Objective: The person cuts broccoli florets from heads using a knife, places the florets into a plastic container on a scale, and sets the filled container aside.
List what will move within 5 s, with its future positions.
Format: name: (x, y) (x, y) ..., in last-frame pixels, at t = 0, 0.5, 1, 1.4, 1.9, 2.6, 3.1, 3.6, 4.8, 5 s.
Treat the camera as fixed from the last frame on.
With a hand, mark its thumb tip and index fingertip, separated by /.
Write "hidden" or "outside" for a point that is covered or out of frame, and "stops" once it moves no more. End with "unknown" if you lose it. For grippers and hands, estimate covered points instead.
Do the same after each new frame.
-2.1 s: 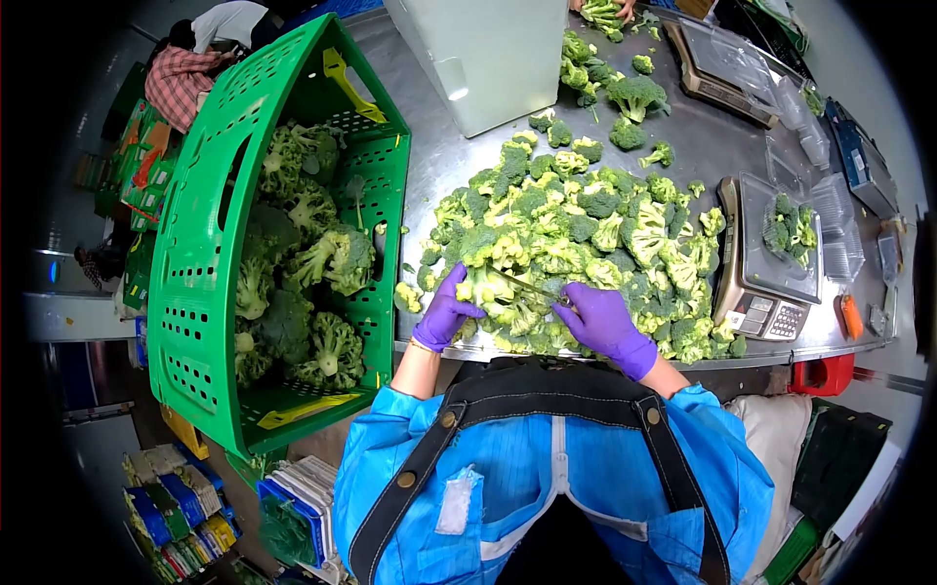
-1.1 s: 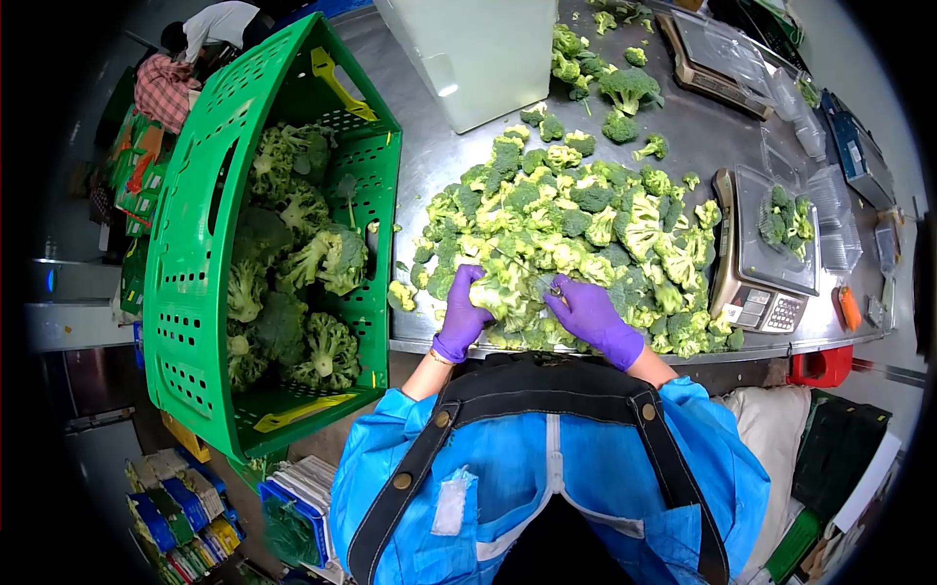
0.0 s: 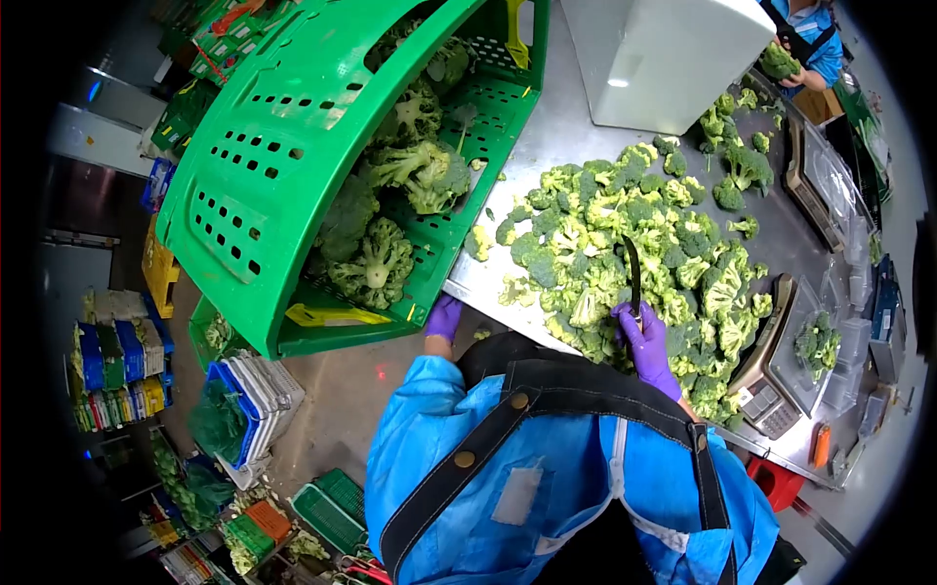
curved knife with wooden handle: (634, 285) (605, 290) (613, 283) (627, 286) (609, 292) (606, 292) (603, 293) (611, 285) (687, 276) (682, 275)
dark green broccoli head: hidden hidden hidden hidden hidden hidden (329, 186) (424, 261) (615, 218) (619, 221)
large broccoli head: (344, 219) (344, 219) (344, 219) (353, 197) (352, 201) (414, 176) (425, 190) stops
left hand: (444, 289)/(448, 278) (441, 296)/(440, 291) (401, 227)/(371, 207) (360, 217)/(318, 201) (364, 217)/(316, 215) (430, 199)/(372, 183) (287, 201)/(294, 174) (457, 269)/(442, 248) (606, 257)/(580, 228) (607, 261)/(581, 226)
right hand: (620, 313)/(617, 315) (600, 323)/(598, 318) (606, 320)/(601, 309) (617, 318)/(612, 308) (606, 324)/(603, 315) (604, 325)/(601, 315) (604, 326)/(601, 316) (607, 318)/(603, 309) (670, 307)/(662, 298) (676, 307)/(665, 299)

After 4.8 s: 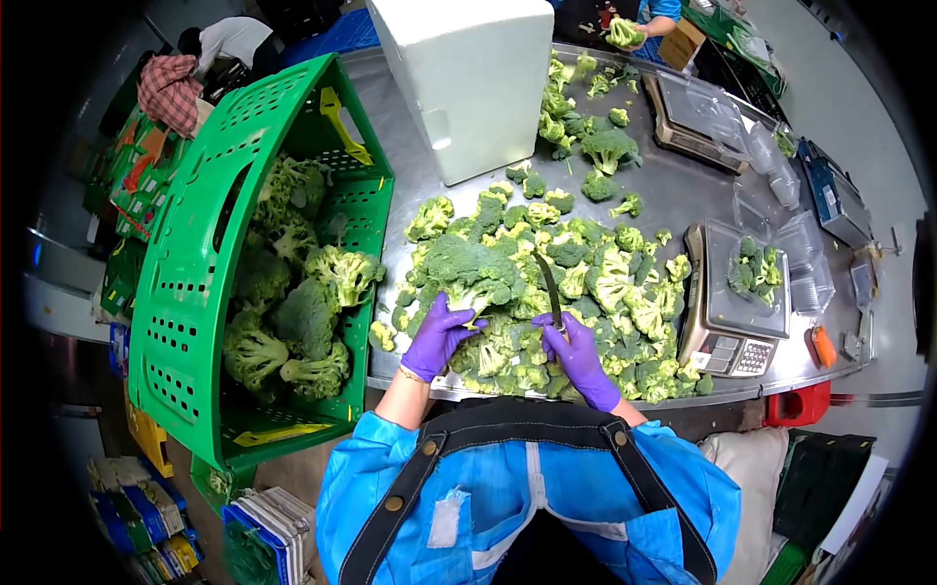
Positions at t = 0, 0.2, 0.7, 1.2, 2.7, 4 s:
curved knife with wooden handle: (552, 292) (544, 295) (547, 338) (543, 330) (523, 293) (534, 298)
dark green broccoli head: (468, 272) (472, 273) (491, 279) (505, 277) (505, 278) (517, 279)
left hand: (465, 312)/(448, 292) (468, 315)/(446, 290) (494, 321)/(463, 286) (499, 320)/(473, 288) (489, 305)/(474, 278) (500, 318)/(494, 289)
right hand: (544, 329)/(537, 323) (548, 327)/(539, 323) (545, 346)/(548, 335) (542, 342)/(554, 335) (528, 310)/(537, 306) (540, 311)/(548, 313)

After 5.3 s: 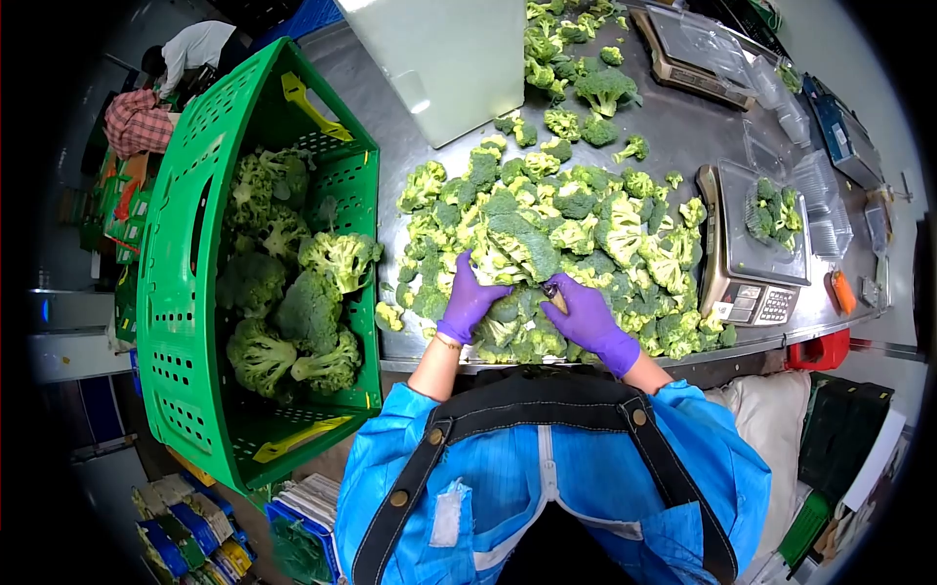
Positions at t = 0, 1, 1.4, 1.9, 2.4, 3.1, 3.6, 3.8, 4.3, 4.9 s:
curved knife with wooden handle: (545, 287) (561, 270) (546, 279) (526, 291) (517, 295) (529, 289) (541, 255) (526, 248) (592, 222) (576, 226)
dark green broccoli head: (511, 249) (493, 273) (509, 289) (465, 356) hidden hidden hidden hidden hidden hidden
large broccoli head: (309, 310) (309, 310) (309, 310) (309, 310) (309, 310) (310, 301) (325, 294) (396, 271) (507, 261) (511, 249)
left hand: (510, 285)/(482, 251) (504, 308)/(492, 275) (523, 328)/(521, 293) (473, 381)/(481, 344) (409, 376)/(414, 374) (324, 313)/(290, 296) (294, 331)/(284, 309) (338, 295)/(353, 268) (447, 267)/(434, 227) (504, 300)/(457, 238)
right hand: (543, 301)/(553, 289) (560, 304)/(565, 297) (541, 310)/(551, 301) (540, 319)/(551, 303) (531, 324)/(541, 312) (532, 311)/(541, 296) (552, 297)/(554, 296) (531, 295)/(529, 291) (551, 284)/(554, 241) (556, 283)/(562, 246)

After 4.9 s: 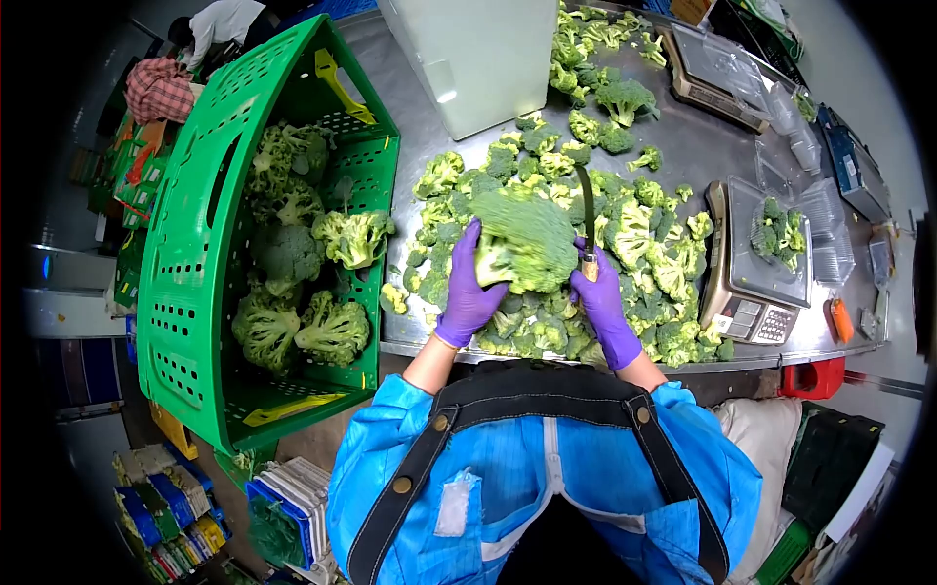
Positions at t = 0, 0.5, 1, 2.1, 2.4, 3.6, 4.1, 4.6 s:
curved knife with wooden handle: (589, 222) (570, 251) (581, 290) (601, 262) (597, 274) (545, 293) (580, 322) (645, 285)
large broccoli head: (523, 241) (515, 259) (545, 264) (537, 276) (538, 267) (543, 253) (536, 267) (516, 270)
left hand: (513, 287)/(474, 222) (501, 297)/(488, 256) (520, 305)/(506, 277) (525, 304)/(539, 289) (523, 304)/(502, 254) (531, 297)/(505, 269) (522, 312)/(516, 275) (516, 330)/(520, 295)
right hand: (564, 276)/(573, 242) (556, 296)/(570, 266) (585, 313)/(593, 299) (602, 298)/(592, 305) (598, 306)/(595, 304) (554, 298)/(572, 303) (558, 324)/(575, 314) (579, 318)/(598, 281)

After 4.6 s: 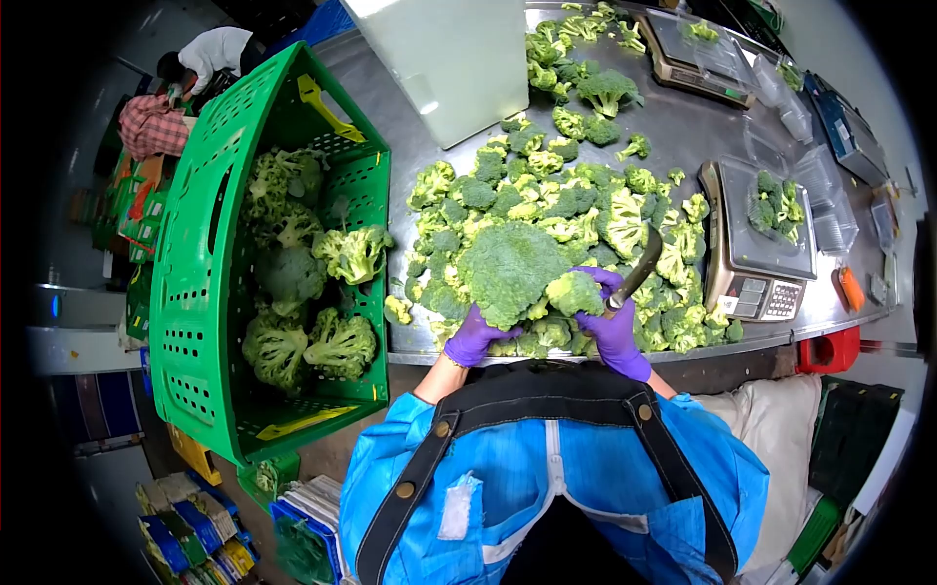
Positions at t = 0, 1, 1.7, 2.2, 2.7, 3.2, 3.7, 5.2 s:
curved knife with wooden handle: (637, 272) (574, 315) (551, 293) (564, 300) (601, 295) (562, 293) (568, 295) (536, 299)
large broccoli head: (512, 271) (538, 263) (538, 259) (539, 261) (538, 270) stops
broccoli floret: (575, 292) (609, 263) stops
left hand: (516, 329)/(517, 295) (532, 307)/(507, 273) (533, 303)/(505, 275) (538, 307)/(510, 280) (529, 310)/(512, 272) (517, 308)/(498, 269) (525, 315)/(499, 274) (534, 322)/(510, 281)
right hand: (574, 311)/(589, 273) (574, 327)/(587, 321) (567, 312)/(586, 315) (565, 306)/(585, 311) (575, 316)/(590, 273) (581, 316)/(597, 311) (581, 312)/(602, 316) (552, 308)/(564, 284)

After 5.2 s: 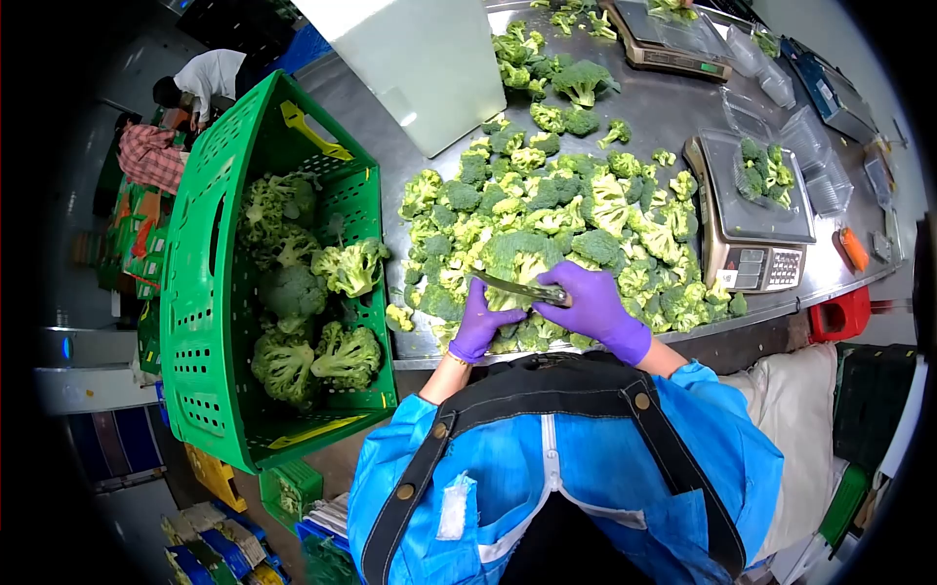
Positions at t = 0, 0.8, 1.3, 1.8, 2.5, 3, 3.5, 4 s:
curved knife with wooden handle: (524, 290) (548, 284) (545, 270) (550, 260) (571, 286) (577, 289) (557, 229) (555, 229)
large broccoli head: (520, 263) (506, 256) (507, 259) (513, 257) (527, 284) (485, 274) (506, 279) (503, 280)
left hand: (527, 314)/(501, 277) (510, 302)/(483, 260) (518, 307)/(496, 258) (527, 296)/(498, 254) (518, 300)/(498, 265) (482, 281)/(459, 254) (488, 296)/(480, 272) (489, 291)/(476, 269)
right hand: (541, 297)/(551, 272) (570, 297)/(590, 293) (556, 281)/(574, 273) (551, 271)/(569, 263) (561, 292)/(582, 290) (596, 299)/(604, 285) (534, 265)/(545, 240) (537, 267)/(541, 241)

